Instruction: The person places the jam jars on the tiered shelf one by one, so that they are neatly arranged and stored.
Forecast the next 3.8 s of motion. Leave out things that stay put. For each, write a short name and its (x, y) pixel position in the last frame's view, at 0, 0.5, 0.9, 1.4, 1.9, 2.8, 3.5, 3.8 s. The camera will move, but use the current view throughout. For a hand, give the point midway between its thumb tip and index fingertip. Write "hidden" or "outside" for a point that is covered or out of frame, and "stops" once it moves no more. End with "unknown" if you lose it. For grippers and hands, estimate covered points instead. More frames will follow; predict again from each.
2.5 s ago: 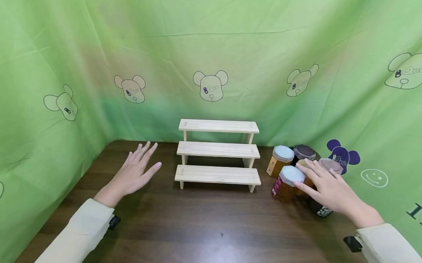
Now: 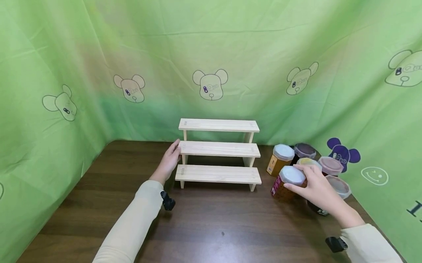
amber seeded jam jar with white lid: (288, 183) (286, 185) (286, 185) (286, 185) (286, 185) (283, 166) (252, 147) (239, 139)
right hand: (302, 175) (301, 177) (298, 183) (295, 187) (295, 187) (291, 169) (260, 150) (248, 142)

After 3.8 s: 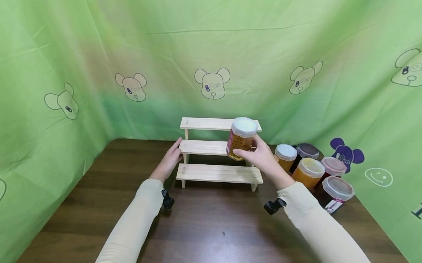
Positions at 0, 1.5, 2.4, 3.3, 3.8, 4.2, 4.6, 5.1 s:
amber seeded jam jar with white lid: (241, 139) (205, 109) stops
right hand: (250, 142) (213, 112) (214, 113) (214, 113) (215, 112) (220, 115) (227, 118) (241, 124)

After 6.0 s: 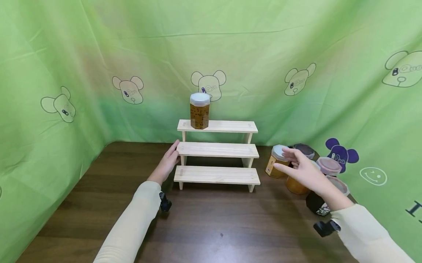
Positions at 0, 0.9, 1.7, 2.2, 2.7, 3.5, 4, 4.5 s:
dark jam jar with pink and white label: (326, 197) (326, 197) (328, 196) (327, 196) (327, 196) (329, 192) (333, 180) (328, 167)
right hand: (290, 157) (334, 178) (346, 184) (338, 191) (335, 194) (338, 193) (342, 183) (336, 170)

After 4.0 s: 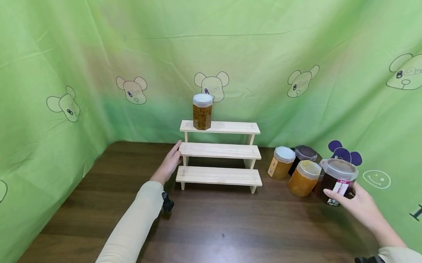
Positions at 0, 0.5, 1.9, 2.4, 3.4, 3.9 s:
dark jam jar with pink and white label: (336, 183) (331, 170) (279, 137) (261, 125) (238, 116) (235, 114)
right hand: (345, 186) (339, 173) (287, 140) (268, 128) (246, 119) (243, 117)

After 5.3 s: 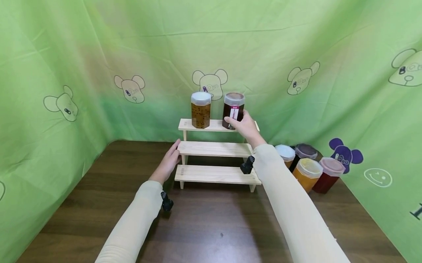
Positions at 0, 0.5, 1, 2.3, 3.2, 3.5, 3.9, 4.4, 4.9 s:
right hand: (243, 114) (245, 113) (247, 116) (289, 134) (323, 154) (323, 157) (321, 161) (319, 167) (315, 176)

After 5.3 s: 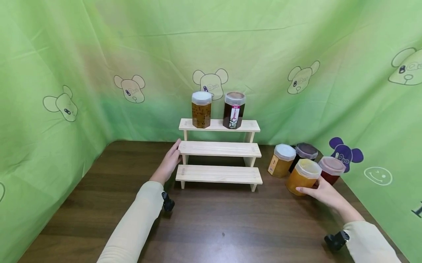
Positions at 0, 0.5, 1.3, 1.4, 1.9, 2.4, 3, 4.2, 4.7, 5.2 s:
orange jam jar with yellowish lid: (303, 178) (303, 178) (302, 174) (302, 172) (300, 161) (286, 155) (256, 147) (207, 140) stops
right hand: (312, 180) (311, 179) (311, 174) (311, 172) (307, 161) (295, 155) (265, 147) (218, 142) stops

